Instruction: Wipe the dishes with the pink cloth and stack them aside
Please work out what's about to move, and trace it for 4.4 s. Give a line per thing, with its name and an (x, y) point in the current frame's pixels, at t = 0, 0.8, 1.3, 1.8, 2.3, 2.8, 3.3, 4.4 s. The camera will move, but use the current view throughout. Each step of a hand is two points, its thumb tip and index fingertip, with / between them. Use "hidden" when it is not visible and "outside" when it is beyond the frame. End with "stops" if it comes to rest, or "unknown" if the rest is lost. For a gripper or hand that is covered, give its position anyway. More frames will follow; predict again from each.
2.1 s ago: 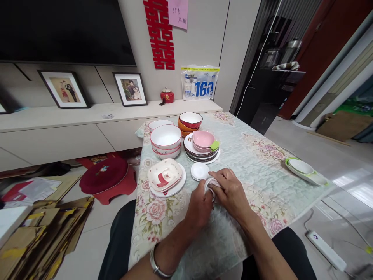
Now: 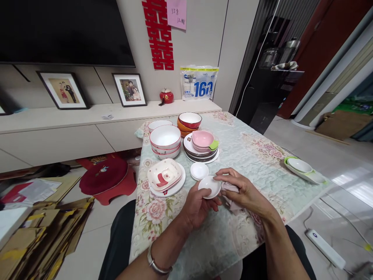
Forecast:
small white dish: (209, 187) (218, 187) (219, 188) (220, 189) (220, 190) (218, 194) (218, 194) hidden
pink cloth: (230, 192) (236, 196) (235, 196) (233, 195) (231, 195) (224, 197) (224, 197) hidden
left hand: (214, 192)/(216, 183) (221, 194)/(222, 190) (217, 196)/(219, 201) (219, 197)/(222, 199) (224, 196)/(222, 196) (224, 198)/(224, 200) stops
right hand: (222, 190)/(213, 181) (226, 177)/(225, 180) (215, 178)/(210, 176) (213, 179)/(208, 177) (224, 171)/(221, 171) (219, 175)/(216, 174) (219, 175)/(214, 174) (217, 178)/(212, 176)

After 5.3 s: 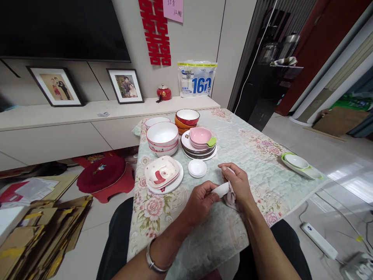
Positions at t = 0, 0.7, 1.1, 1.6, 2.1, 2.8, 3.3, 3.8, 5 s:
small white dish: (221, 190) (220, 188) (217, 191) (219, 188) (219, 187) (219, 186) (213, 181) (211, 184) (212, 184)
pink cloth: (231, 195) (230, 195) (223, 195) (228, 196) (228, 196) (228, 197) (231, 192) (222, 194) (222, 194)
left hand: (222, 195)/(222, 196) (222, 193)/(221, 192) (222, 196)/(222, 196) (223, 194)/(221, 194) (224, 195)/(221, 196) (220, 191)/(216, 190) (214, 184)/(212, 183) (216, 187)/(211, 188) (215, 189)/(211, 190)
right hand: (221, 167)/(217, 169) (222, 168)/(219, 168) (218, 171)/(213, 170) (221, 168)/(217, 167) (213, 175)/(208, 173) (226, 166)/(219, 166) (227, 171)/(226, 162) (217, 176)/(212, 175) (218, 174)/(215, 173)

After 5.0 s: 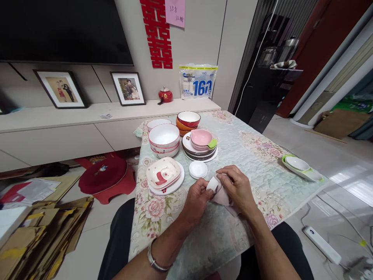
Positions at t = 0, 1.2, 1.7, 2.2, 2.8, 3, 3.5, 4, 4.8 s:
small white dish: (213, 186) (214, 183) (209, 180) (210, 179) (209, 180) (209, 181) (208, 179) (212, 184) (215, 188)
left hand: (215, 190)/(212, 191) (214, 186)/(213, 186) (210, 183)/(210, 180) (211, 183)/(209, 181) (212, 184)/(209, 184) (211, 184)/(209, 183) (210, 182)/(208, 183) (216, 188)/(211, 188) (220, 191)/(219, 189)
right hand: (219, 176)/(216, 175) (221, 174)/(219, 174) (216, 179)/(212, 180) (218, 177)/(215, 178) (215, 180)/(213, 180) (216, 176)/(216, 175) (212, 181)/(211, 180) (222, 172)/(219, 172) (220, 173)/(218, 174)

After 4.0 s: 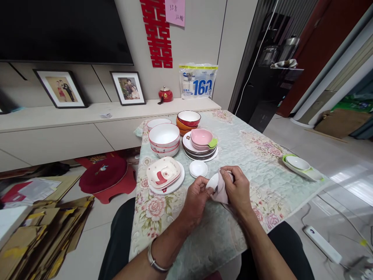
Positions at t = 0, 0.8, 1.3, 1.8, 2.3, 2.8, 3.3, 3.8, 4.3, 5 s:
small white dish: (213, 184) (215, 187) (217, 186) (214, 189) (216, 190) (220, 187) (218, 186) (215, 184) (216, 185) (217, 187)
pink cloth: (221, 191) (224, 194) (227, 193) (219, 196) (224, 196) (232, 196) (218, 199) (229, 198) (213, 207) (230, 201)
left hand: (217, 187)/(211, 188) (220, 190)/(219, 189) (220, 192)/(219, 191) (221, 193)/(219, 193) (223, 194)/(222, 194) (222, 194)/(220, 193) (223, 195)/(223, 197) (214, 185)/(215, 181) (221, 190)/(220, 192) (216, 185)/(218, 182)
right hand: (222, 172)/(220, 172) (221, 172)/(218, 173) (223, 169)/(219, 171) (219, 173)/(214, 173) (219, 173)/(217, 173) (225, 167)/(222, 170) (218, 176)/(213, 174) (228, 169)/(225, 168) (212, 178)/(206, 175) (229, 168)/(228, 164)

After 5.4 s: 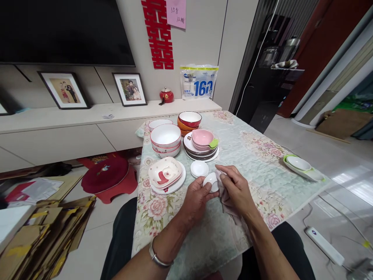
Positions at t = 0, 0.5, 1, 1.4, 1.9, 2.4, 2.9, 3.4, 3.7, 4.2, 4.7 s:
small white dish: (212, 183) (210, 180) (212, 181) (209, 181) (207, 176) (208, 177) (209, 180) (211, 182) (206, 177) (208, 178) (215, 182)
pink cloth: (226, 195) (225, 192) (226, 192) (216, 181) (214, 182) (215, 183) (217, 181) (219, 182) (216, 182) (216, 184) (226, 192)
left hand: (214, 182)/(215, 177) (212, 181)/(212, 176) (215, 183)/(216, 178) (216, 186)/(216, 181) (210, 181)/(209, 174) (212, 182)/(211, 176) (215, 183)/(213, 177) (216, 184)/(215, 177) (212, 182)/(210, 176) (216, 184)/(214, 179) (217, 188)/(216, 185)
right hand: (222, 175)/(215, 166) (221, 176)/(215, 170) (224, 174)/(217, 168) (219, 180)/(211, 172) (217, 181)/(209, 175) (218, 183)/(211, 179) (219, 180)/(214, 176) (220, 178)/(215, 174) (217, 180)/(212, 178) (216, 182)/(211, 180) (224, 170)/(220, 172)

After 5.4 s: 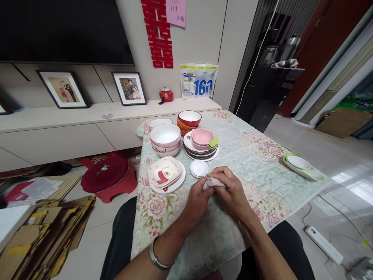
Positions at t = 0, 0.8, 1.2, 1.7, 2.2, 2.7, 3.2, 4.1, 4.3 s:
small white dish: (206, 185) (211, 182) (215, 183) (211, 181) (210, 181) (208, 181) (208, 181) (207, 177) (207, 176)
pink cloth: (215, 184) (226, 193) (230, 193) (224, 191) (220, 187) (218, 185) (217, 184) (217, 183) (214, 187)
left hand: (217, 186)/(218, 183) (216, 184)/(216, 179) (216, 184)/(217, 180) (216, 184)/(217, 181) (215, 184)/(216, 180) (216, 184)/(216, 181) (216, 184)/(215, 181) (210, 179)/(210, 174) (210, 180)/(210, 174)
right hand: (215, 180)/(208, 175) (221, 172)/(217, 169) (223, 173)/(219, 169) (220, 175)/(214, 170) (218, 176)/(212, 170) (216, 177)/(210, 171) (216, 178)/(209, 171) (219, 179)/(215, 177) (216, 182)/(213, 181)

